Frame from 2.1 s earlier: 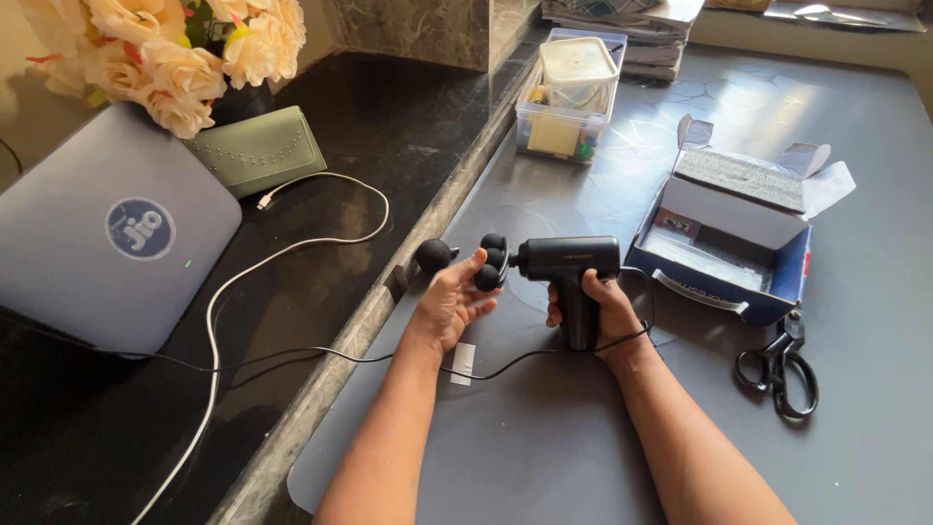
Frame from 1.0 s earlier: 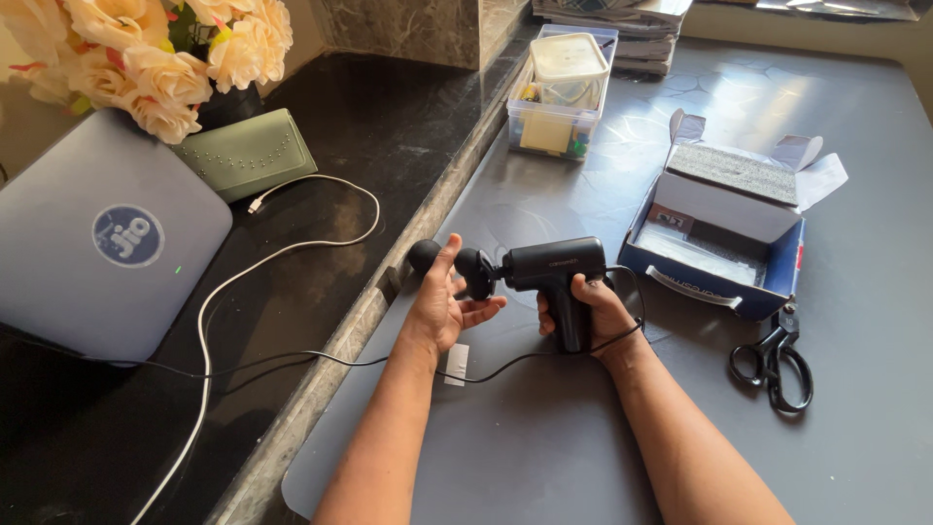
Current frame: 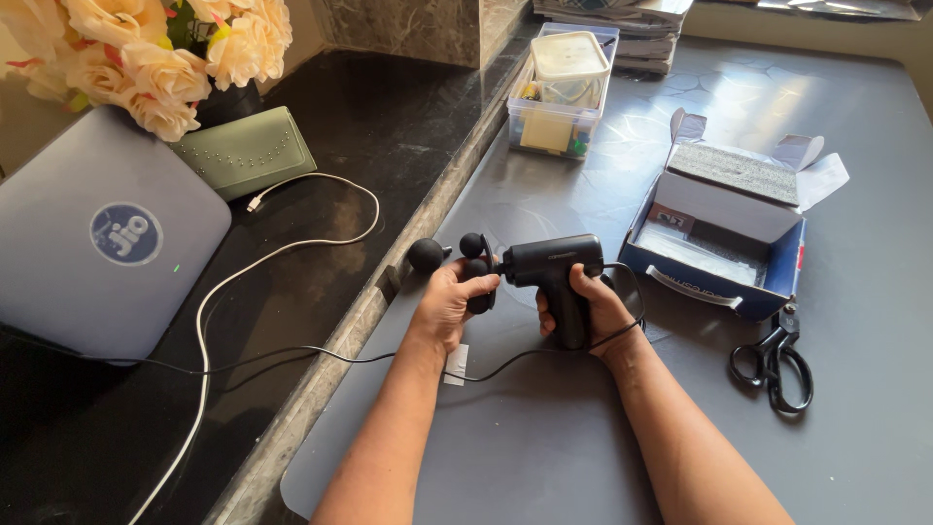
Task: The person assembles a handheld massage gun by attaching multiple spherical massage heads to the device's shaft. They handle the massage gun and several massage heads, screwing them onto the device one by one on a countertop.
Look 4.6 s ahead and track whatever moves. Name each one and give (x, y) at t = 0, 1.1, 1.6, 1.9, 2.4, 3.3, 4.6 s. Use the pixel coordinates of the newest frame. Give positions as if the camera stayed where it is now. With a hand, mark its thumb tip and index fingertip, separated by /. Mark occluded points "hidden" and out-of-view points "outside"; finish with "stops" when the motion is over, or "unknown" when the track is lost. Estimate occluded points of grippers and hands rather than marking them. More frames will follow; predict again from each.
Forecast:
left hand: (497, 276)/(494, 264) (458, 246)/(483, 262) (473, 260)/(479, 251) (497, 282)/(482, 224) (486, 252)/(459, 219) (466, 270)/(490, 241) (506, 289)/(495, 260)
right hand: (581, 266)/(542, 279) (571, 290)/(541, 282) (575, 279)/(541, 280) (589, 262)/(544, 276) (588, 269)/(546, 274) (571, 285)/(537, 275) (581, 272)/(542, 273)

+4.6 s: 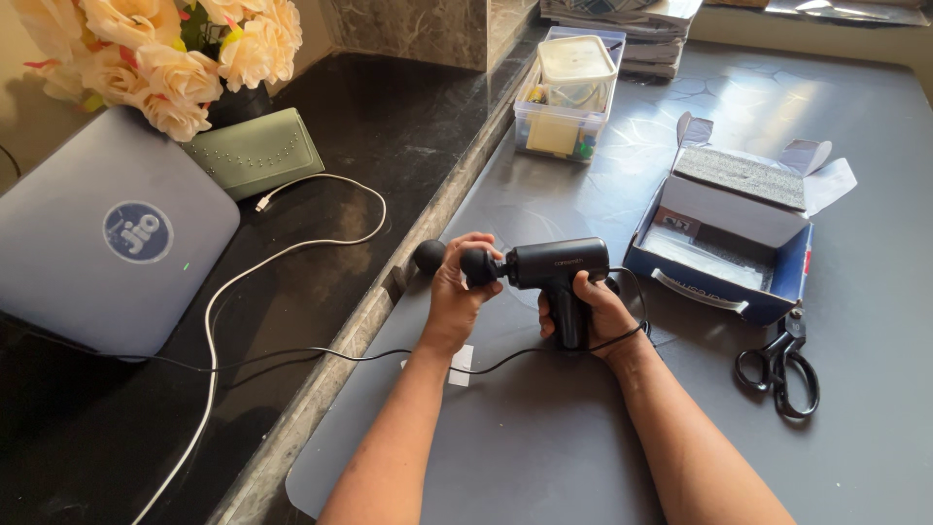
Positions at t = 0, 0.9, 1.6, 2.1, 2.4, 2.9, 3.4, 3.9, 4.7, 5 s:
black massage gun: (560, 273) (558, 274) (562, 270) (563, 271) (561, 270) (561, 272) (558, 274) (559, 269) (558, 270) (542, 285)
black three-ball massage head: (478, 265) (469, 275) (482, 264) (481, 264) (476, 263) (474, 266) (474, 274) (480, 267) (477, 260) (458, 272)
left hand: (510, 289)/(500, 261) (468, 253)/(477, 263) (489, 258)/(462, 218) (494, 285)/(479, 237) (502, 279)/(482, 246) (469, 260)/(491, 268) (471, 270)/(464, 239) (491, 282)/(483, 223) (434, 236)/(473, 264) (452, 242)/(475, 264)
right hand: (585, 273)/(546, 274) (574, 287)/(541, 279) (585, 272)/(545, 273) (578, 278)/(545, 275) (578, 276)/(546, 276) (576, 283)/(544, 276) (570, 291)/(541, 282) (577, 268)/(544, 278) (569, 286)/(543, 273) (546, 321)/(531, 291)

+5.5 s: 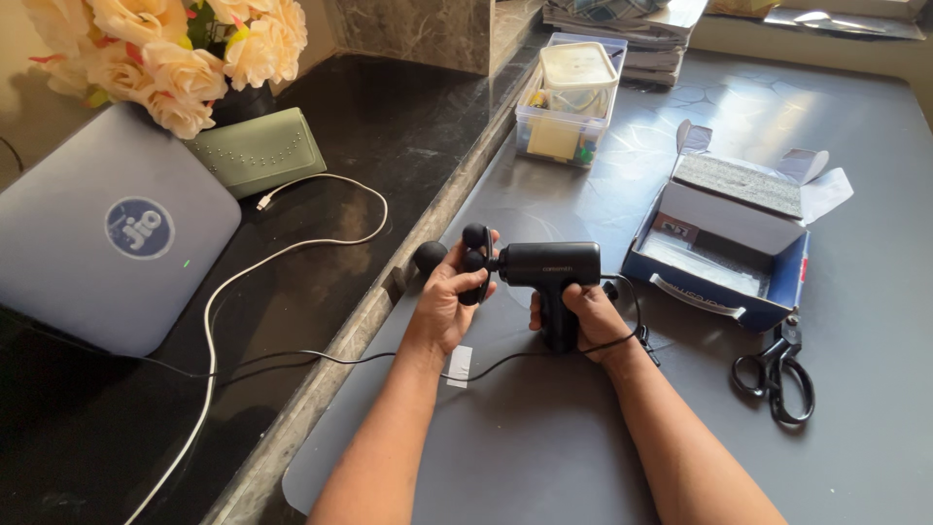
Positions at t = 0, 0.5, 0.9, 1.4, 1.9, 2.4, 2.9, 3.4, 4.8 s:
black massage gun: (553, 273) (556, 271) (551, 276) (531, 292) (538, 275) (537, 278) (542, 275) (536, 286) (537, 274)
black three-ball massage head: (475, 262) (476, 260) (472, 258) (455, 279) (464, 258) (468, 256) (466, 249) (452, 271) (460, 263)
left hand: (483, 274)/(488, 235) (493, 278)/(477, 232) (455, 256)/(480, 266) (448, 262)/(464, 257) (464, 272)/(443, 209) (476, 271)/(460, 206) (412, 232)/(454, 248) (444, 249)/(464, 254) (488, 285)/(462, 233)
right hand: (573, 287)/(539, 282) (581, 273)/(537, 284) (556, 295)/(538, 282) (527, 324)/(526, 270) (541, 288)/(521, 283) (562, 259)/(517, 300) (517, 303)/(521, 297) (520, 318)/(529, 296) (533, 283)/(515, 293)

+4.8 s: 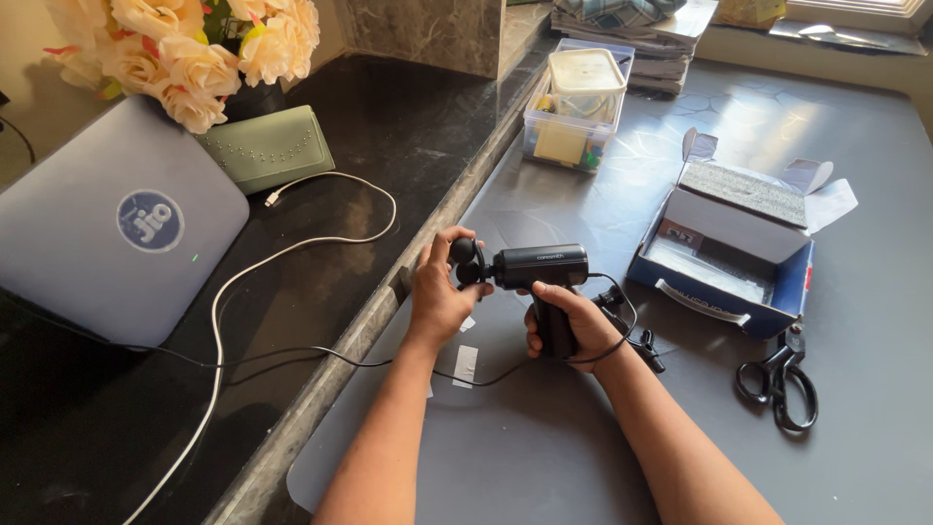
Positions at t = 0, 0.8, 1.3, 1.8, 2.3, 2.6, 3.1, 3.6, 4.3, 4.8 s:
black three-ball massage head: (468, 264) (461, 265) (464, 271) (476, 258) (461, 274) (456, 279) (469, 269) (461, 253) (466, 255) (474, 249)
left hand: (495, 287)/(471, 234) (429, 239)/(455, 266) (465, 263)/(477, 241) (490, 276)/(465, 219) (410, 227)/(474, 244) (435, 230)/(479, 257) (465, 257)/(487, 256) (454, 253)/(474, 229) (478, 276)/(471, 219) (441, 232)/(467, 255)
right hand: (540, 285)/(521, 295) (530, 298)/(527, 298) (525, 311)/(520, 304) (544, 298)/(529, 302) (522, 326)/(520, 312) (533, 332)/(532, 284) (533, 324)/(532, 281) (529, 289)/(512, 280) (548, 274)/(523, 295) (526, 298)/(531, 289)

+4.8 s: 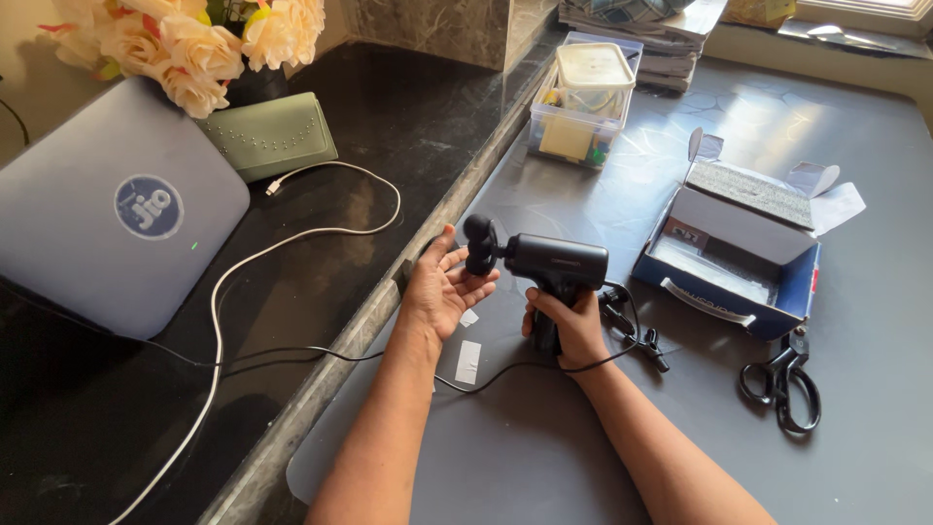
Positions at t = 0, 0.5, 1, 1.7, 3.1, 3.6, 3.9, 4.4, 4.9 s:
black massage gun: (555, 270) (537, 288) (542, 283) (552, 272) (541, 274) (540, 276) (542, 276) (573, 265) (537, 304)
black three-ball massage head: (480, 245) (463, 271) (476, 247) (478, 245) (475, 250) (473, 246) (470, 249) (498, 231) (470, 276)
left hand: (447, 226)/(472, 251) (462, 254)/(477, 254) (488, 269)/(470, 212) (480, 238)/(455, 202) (467, 251)/(473, 224) (480, 270)/(462, 205) (477, 265)/(471, 208) (431, 231)/(470, 253) (463, 262)/(482, 260)
right hand: (532, 295)/(537, 287) (522, 317)/(531, 297) (529, 288)/(518, 302) (535, 295)/(531, 289) (511, 294)/(517, 302) (528, 282)/(520, 291) (527, 294)/(521, 294) (543, 293)/(548, 287) (535, 328)/(538, 288)

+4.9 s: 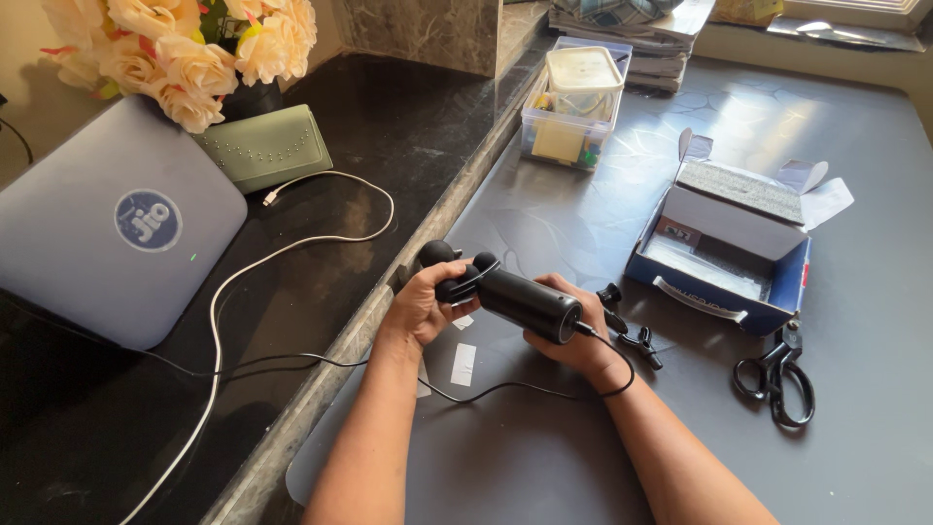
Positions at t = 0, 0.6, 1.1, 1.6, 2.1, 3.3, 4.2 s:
black massage gun: (529, 305) (530, 282) (534, 274) (515, 301) (527, 275) (486, 331) (525, 288)
black three-ball massage head: (464, 279) (462, 254) (463, 256) (449, 271) (455, 257) (454, 275) (457, 257)
left hand: (456, 265)/(475, 263) (466, 257)/(465, 219) (422, 230)/(458, 231) (430, 248)/(478, 254) (432, 251)/(460, 231) (440, 244)/(471, 250) (458, 275)/(469, 233)
right hand: (527, 329)/(530, 289) (509, 304)/(506, 300) (511, 301)/(515, 300) (518, 331)/(516, 277) (502, 302)/(509, 301) (513, 332)/(493, 292) (527, 292)/(494, 302)

